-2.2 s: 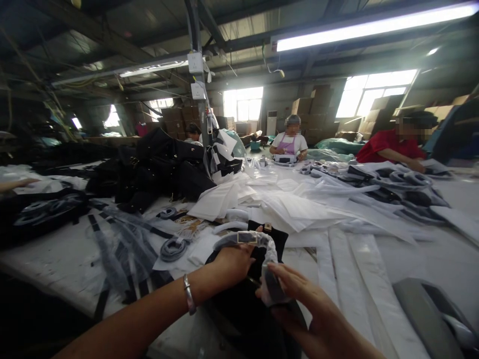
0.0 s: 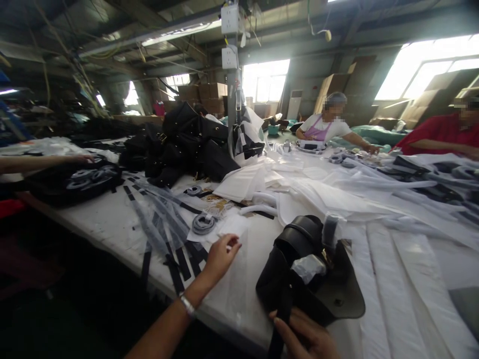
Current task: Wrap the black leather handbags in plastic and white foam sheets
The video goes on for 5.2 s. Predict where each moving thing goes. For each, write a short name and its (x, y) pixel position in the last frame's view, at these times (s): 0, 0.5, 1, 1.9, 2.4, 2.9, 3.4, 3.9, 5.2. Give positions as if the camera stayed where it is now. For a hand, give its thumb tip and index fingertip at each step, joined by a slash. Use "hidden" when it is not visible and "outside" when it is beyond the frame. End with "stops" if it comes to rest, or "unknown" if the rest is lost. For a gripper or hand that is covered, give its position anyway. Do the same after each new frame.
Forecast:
small translucent plastic sheet: hidden (235, 224) (224, 278) (228, 338) outside outside outside outside (262, 313)
left hand: (243, 245)/(242, 242) (240, 222)/(236, 219) (240, 266)/(234, 245) (250, 321)/(249, 323) (224, 351)/(214, 351) (223, 336)/(227, 336) (225, 346)/(219, 337) (234, 330)/(230, 324) (265, 302)/(264, 300)

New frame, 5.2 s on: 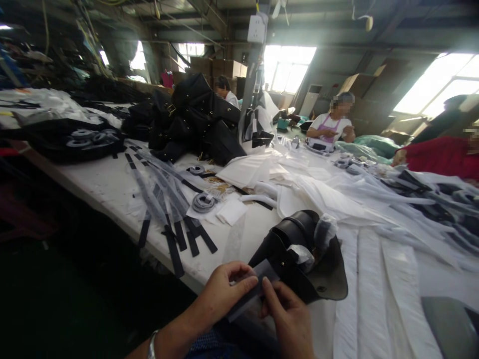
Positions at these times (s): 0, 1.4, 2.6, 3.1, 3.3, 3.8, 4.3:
small translucent plastic sheet: (254, 287) (258, 292) hidden hidden hidden (264, 288) (259, 287)
piece of clear tape: hidden hidden hidden outside outside (363, 358) (264, 282)
left hand: (259, 278)/(257, 277) (246, 332)/(262, 323) unknown
right hand: (265, 279)/(263, 302) (270, 277)/(275, 306) outside outside outside outside (266, 279)/(264, 299)

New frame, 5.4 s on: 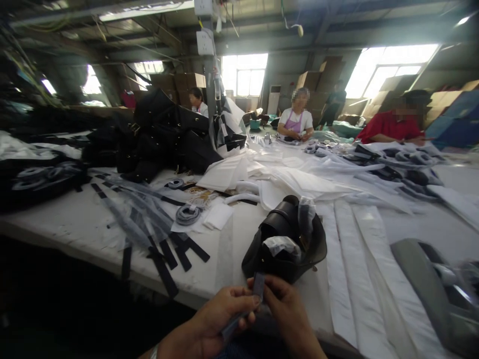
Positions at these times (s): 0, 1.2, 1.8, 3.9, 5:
black leather handbag: (284, 244) (285, 254) (283, 258) (281, 259) (300, 265)
left hand: (263, 299)/(259, 300) (261, 295)/(260, 299) (253, 283)/(256, 288) (258, 285)/(247, 247) (221, 210)/(217, 206)
right hand: (256, 280)/(250, 283) (249, 285)/(240, 277) (319, 237)/(318, 233) unknown

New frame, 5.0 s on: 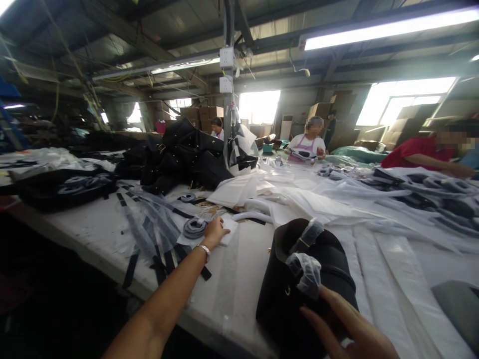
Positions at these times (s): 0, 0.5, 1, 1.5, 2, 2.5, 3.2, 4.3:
black leather handbag: (305, 287) (307, 292) (303, 289) (301, 287) (301, 287) (298, 285) (303, 282) (295, 279)
small translucent plastic sheet: (227, 228) (225, 230) (252, 352) outside outside outside (281, 356) (281, 346)
left hand: (228, 226)/(224, 222) (229, 222)/(227, 220) (260, 320)/(267, 339) (265, 348)/(259, 355) outside outside (287, 325)/(292, 329) (282, 327)/(284, 327)
right hand: (314, 309)/(310, 285) (314, 308)/(310, 285) (313, 304)/(307, 282) (325, 311)/(333, 285) (285, 355)/outside (282, 357)/outside outside/(299, 345) (290, 322)/(289, 341)

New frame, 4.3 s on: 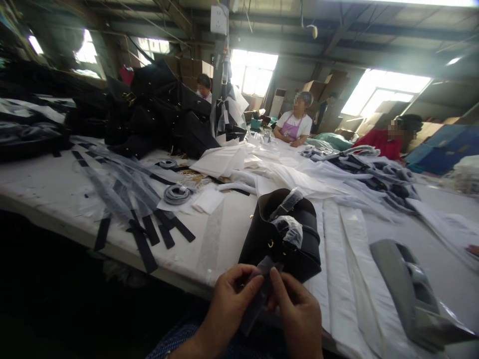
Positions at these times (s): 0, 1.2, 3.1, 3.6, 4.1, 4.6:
black leather handbag: (281, 237) (279, 238) hidden (290, 244) (290, 238) (287, 239)
small translucent plastic sheet: (260, 289) (264, 279) hidden (257, 280) (257, 283) (259, 284)
piece of clear tape: hidden hidden (466, 327) (409, 343) (264, 279) (262, 282)
left hand: (263, 275)/(264, 276) (257, 299)/(272, 287) unknown
right hand: (271, 271)/(267, 285) (265, 276)/(261, 296) outside (421, 345)/(414, 341) (265, 276)/(261, 295) (268, 291)/(258, 293)

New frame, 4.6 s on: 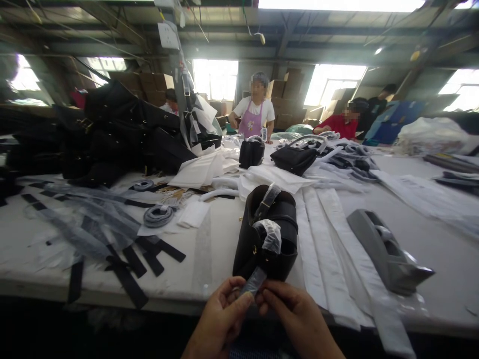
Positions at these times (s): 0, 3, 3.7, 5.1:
black leather handbag: (266, 235) (249, 229) (250, 241) (248, 241)
right hand: (261, 291)/(253, 295) (302, 233)/(285, 231) (287, 262)/(271, 224) (293, 186)/(290, 181)

